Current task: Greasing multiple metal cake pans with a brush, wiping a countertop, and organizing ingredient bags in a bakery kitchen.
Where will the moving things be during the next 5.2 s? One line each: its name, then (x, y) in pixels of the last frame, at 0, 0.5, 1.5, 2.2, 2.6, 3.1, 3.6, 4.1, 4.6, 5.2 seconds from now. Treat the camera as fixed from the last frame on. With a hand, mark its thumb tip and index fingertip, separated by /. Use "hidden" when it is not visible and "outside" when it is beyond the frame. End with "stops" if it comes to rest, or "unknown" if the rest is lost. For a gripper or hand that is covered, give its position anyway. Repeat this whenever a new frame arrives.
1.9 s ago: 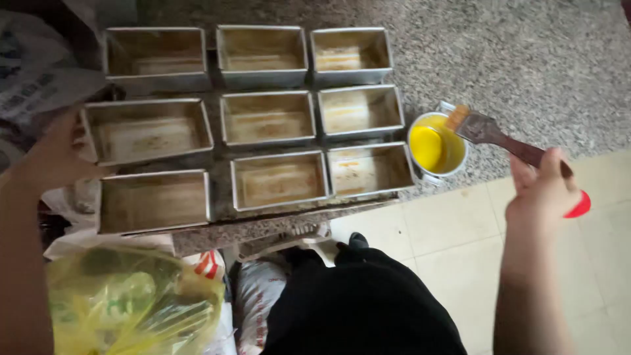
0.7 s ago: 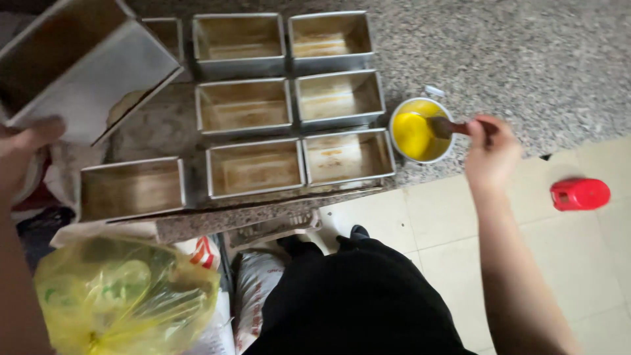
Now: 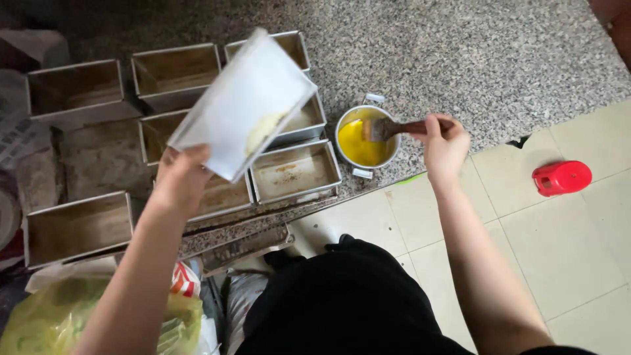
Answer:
metal loaf pan: (245, 104) (322, 107) (347, 105) (333, 99) (347, 96) (332, 91) (329, 93) (337, 100) (368, 122) (351, 121)
wooden-handled pastry brush: (404, 127) (447, 120) (382, 104) (368, 115) (367, 130) (374, 132) (404, 124) (413, 112) (398, 125) (430, 92)
left hand: (199, 147)/(202, 115) (319, 160)/(294, 88) (332, 158)/(317, 105) (299, 163)/(310, 106) (301, 158)/(317, 106) (294, 155)/(316, 97) (293, 149)/(313, 92) (319, 157)/(327, 97) (361, 180)/(338, 113) (342, 179)/(297, 111)
right hand: (427, 117)/(425, 116) (498, 124)/(486, 123) (391, 112)/(390, 107) (384, 143)/(374, 134) (385, 153)/(377, 148) (399, 150)/(394, 142) (422, 140)/(417, 134) (426, 128)/(431, 117) (411, 130)/(418, 120) (437, 104)/(439, 95)

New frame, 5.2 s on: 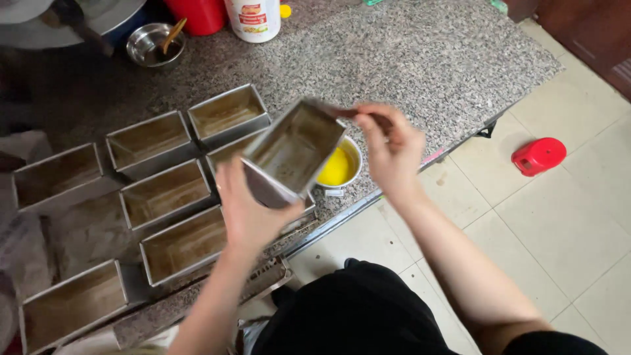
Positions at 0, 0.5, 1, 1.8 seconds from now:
metal loaf pan: (293, 150) (269, 166) (272, 170) (251, 134)
wooden-handled pastry brush: (347, 112) (307, 150) (272, 143) (242, 177)
left hand: (299, 202)/(243, 152) (251, 198)/(214, 150) (262, 204)/(225, 153) (255, 195)/(185, 170)
right hand: (356, 121)/(355, 113) (323, 151)/(320, 144) (287, 161)/(284, 151) (268, 174)/(265, 164)

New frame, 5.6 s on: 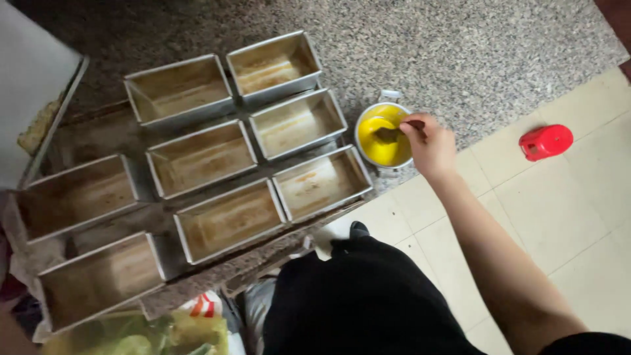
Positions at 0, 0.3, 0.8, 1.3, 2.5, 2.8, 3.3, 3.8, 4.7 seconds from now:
metal loaf pan: (35, 94) (205, 125) (384, 134) (471, 126) (439, 111) (440, 114) (462, 115) (485, 112) (508, 136)
wooden-handled pastry brush: (396, 132) (421, 134) (467, 133) (456, 119) (490, 172) (475, 164) (511, 132) (522, 119) (502, 128)
left hand: (46, 155)/(13, 110) (228, 182)/(194, 143) (364, 192)/(311, 132) (416, 183)/(395, 121) (369, 171)/(399, 121) (366, 168)/(397, 120) (379, 168)/(423, 112) (413, 163)/(443, 104) (443, 189)/(428, 122)
right hand: (403, 127)/(407, 122) (442, 121)/(441, 120) (514, 133)/(506, 132) (477, 120)/(477, 111) (516, 190)/(514, 189) (497, 181)/(491, 177) (524, 152)/(519, 146) (533, 139)/(535, 132) (522, 125)/(529, 118)

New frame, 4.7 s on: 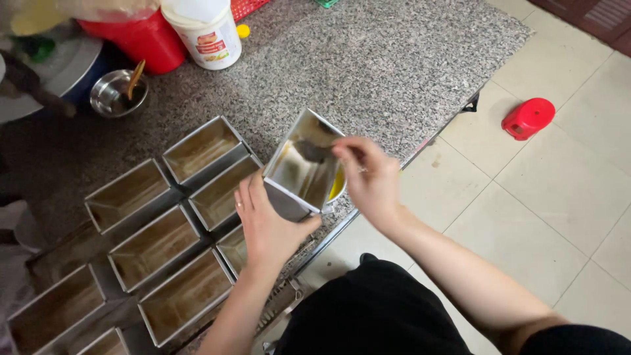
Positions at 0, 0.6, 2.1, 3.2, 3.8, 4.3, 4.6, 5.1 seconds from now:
metal loaf pan: (306, 163) (290, 174) (290, 168) (273, 141) (232, 134) (73, 204) outside (47, 251)
wooden-handled pastry brush: (327, 152) (323, 149) (293, 146) (312, 179) (349, 159) (318, 196) stops
left hand: (317, 213)/(264, 167) (290, 219)/(246, 180) (286, 212)/(248, 168) (269, 201)/(238, 165) (245, 194)/(197, 151) (65, 260)/(12, 241) outside (1, 295)/outside
right hand: (342, 144)/(345, 137) (333, 153)/(329, 147) (311, 156)/(309, 151) (338, 162)/(336, 157) (363, 150)/(362, 145) (328, 226)/(320, 210) (313, 188)/(313, 181) (294, 151)/(298, 151)

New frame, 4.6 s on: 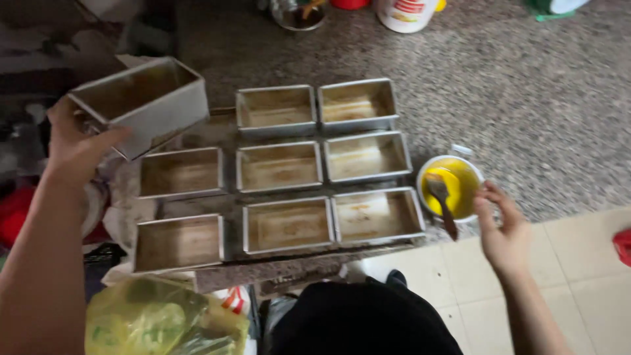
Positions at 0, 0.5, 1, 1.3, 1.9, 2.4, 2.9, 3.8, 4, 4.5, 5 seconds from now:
metal loaf pan: (141, 104) (189, 114) (184, 116) (192, 119) (188, 115) stops
small two-handled metal pot of melted butter: (451, 188) (451, 188) (451, 188) (451, 188) (451, 188) (451, 188) (456, 191) outside outside outside outside
left hand: (123, 128)/(84, 90) (154, 133)/(140, 92) (155, 143)/(131, 86) (167, 139)/(142, 88) (180, 149)/(162, 106) (311, 216)/(321, 197) (434, 245)/(433, 247) outside outside outside outside
right hand: (480, 202)/(480, 195) (499, 158)/(499, 160) (500, 179)/(499, 177) (497, 180)/(495, 180) (487, 180)/(493, 178) (502, 182)/(504, 179) (467, 149)/(469, 142) outside outside outside unknown

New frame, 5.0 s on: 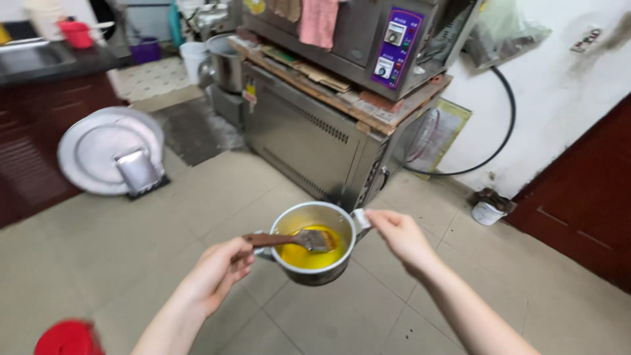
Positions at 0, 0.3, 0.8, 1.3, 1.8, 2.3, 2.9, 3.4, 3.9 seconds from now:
small two-handled metal pot of melted butter: (313, 242) (322, 111) outside outside outside hidden hidden hidden hidden
left hand: (246, 245)/(252, 247) (272, 107)/(278, 109) outside outside outside (339, 129)/(354, 131) outside outside unknown
right hand: (371, 215)/(363, 218) (380, 109)/(372, 117) outside outside outside (315, 211)/(322, 220) outside outside unknown

